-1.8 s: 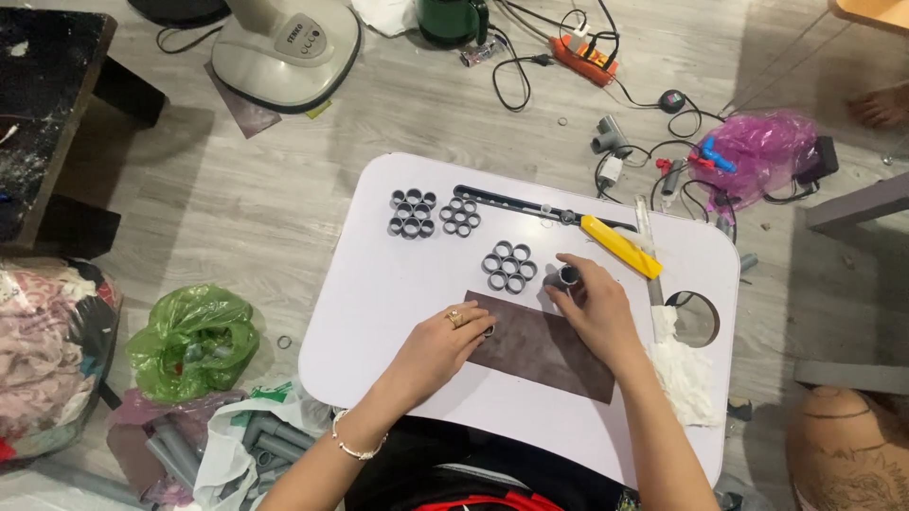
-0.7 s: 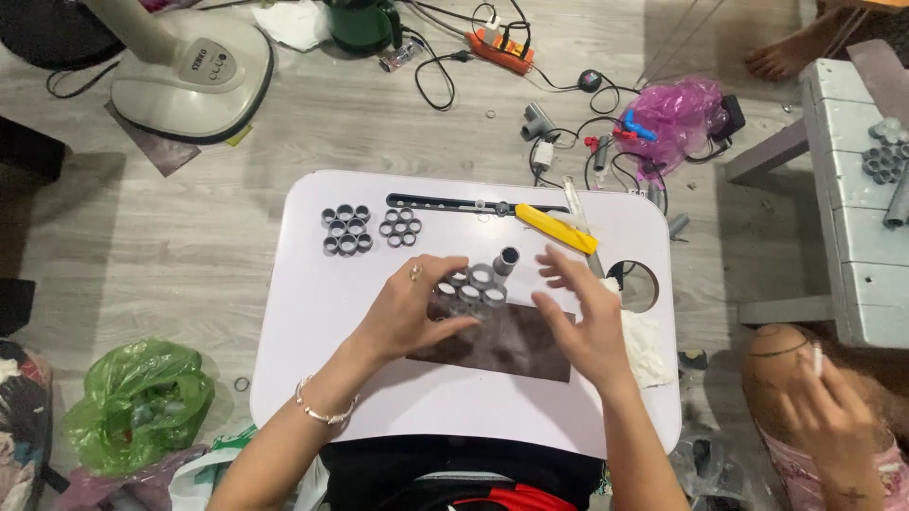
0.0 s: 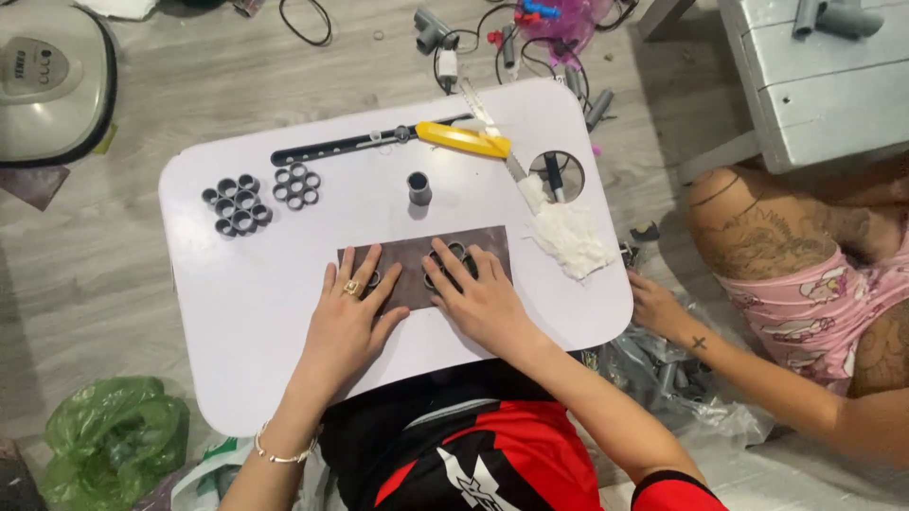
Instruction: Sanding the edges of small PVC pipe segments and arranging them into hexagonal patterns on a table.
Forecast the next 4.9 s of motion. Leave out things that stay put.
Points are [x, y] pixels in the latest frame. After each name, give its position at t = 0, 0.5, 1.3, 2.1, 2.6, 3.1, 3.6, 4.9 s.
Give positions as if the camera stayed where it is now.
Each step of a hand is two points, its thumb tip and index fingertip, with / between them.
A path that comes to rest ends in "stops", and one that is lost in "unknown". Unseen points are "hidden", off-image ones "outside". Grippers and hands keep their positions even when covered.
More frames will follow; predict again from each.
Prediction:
flower-shaped cluster of gray PVC rings: [450, 267] [445, 275] [450, 274] [435, 272] [445, 275] [431, 284] [437, 262] [421, 269]
right hand: [434, 292]/[424, 256] [436, 290]/[418, 262] [441, 292]/[416, 269] [433, 285]/[408, 265] [437, 290]/[411, 270] [430, 295]/[403, 276] [434, 287]/[406, 265] [425, 292]/[396, 271]

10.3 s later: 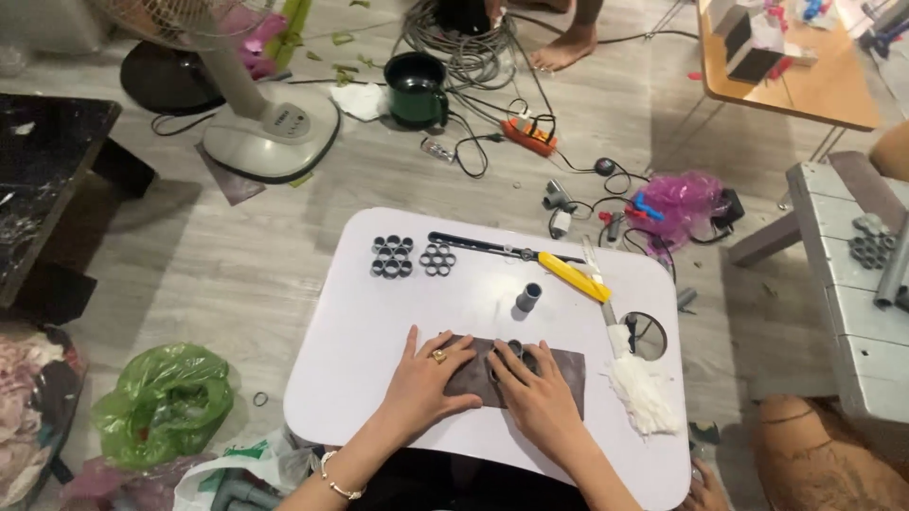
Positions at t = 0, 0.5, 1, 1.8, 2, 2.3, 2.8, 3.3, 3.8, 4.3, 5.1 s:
flower-shaped cluster of gray PVC rings: [513, 365] [507, 384] [519, 369] [514, 372] [526, 364] [529, 372] [524, 380] [537, 376] [553, 374] [545, 378] [555, 356]
right hand: [503, 396]/[492, 360] [499, 409]/[488, 375] [511, 397]/[500, 362] [508, 390]/[490, 359] [515, 387]/[497, 356] [519, 391]/[502, 360] [515, 409]/[523, 352] [533, 400]/[544, 361] [599, 366]/[545, 374] [595, 368]/[540, 386] [532, 362]/[551, 335]

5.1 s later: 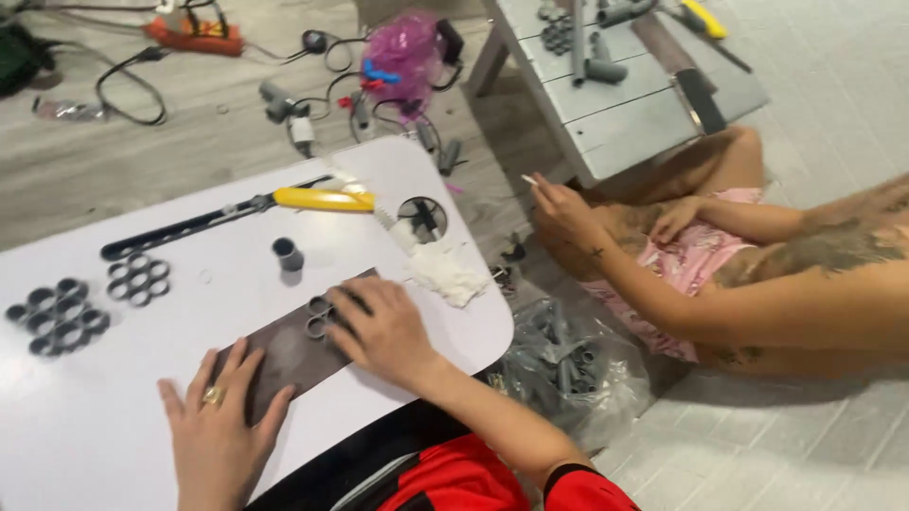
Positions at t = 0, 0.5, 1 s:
left hand: [295, 395]/[257, 357] [273, 407]/[217, 361] [337, 467]/[322, 375]
right hand: [328, 328]/[333, 289] [320, 371]/[302, 317] [346, 420]/[330, 322]

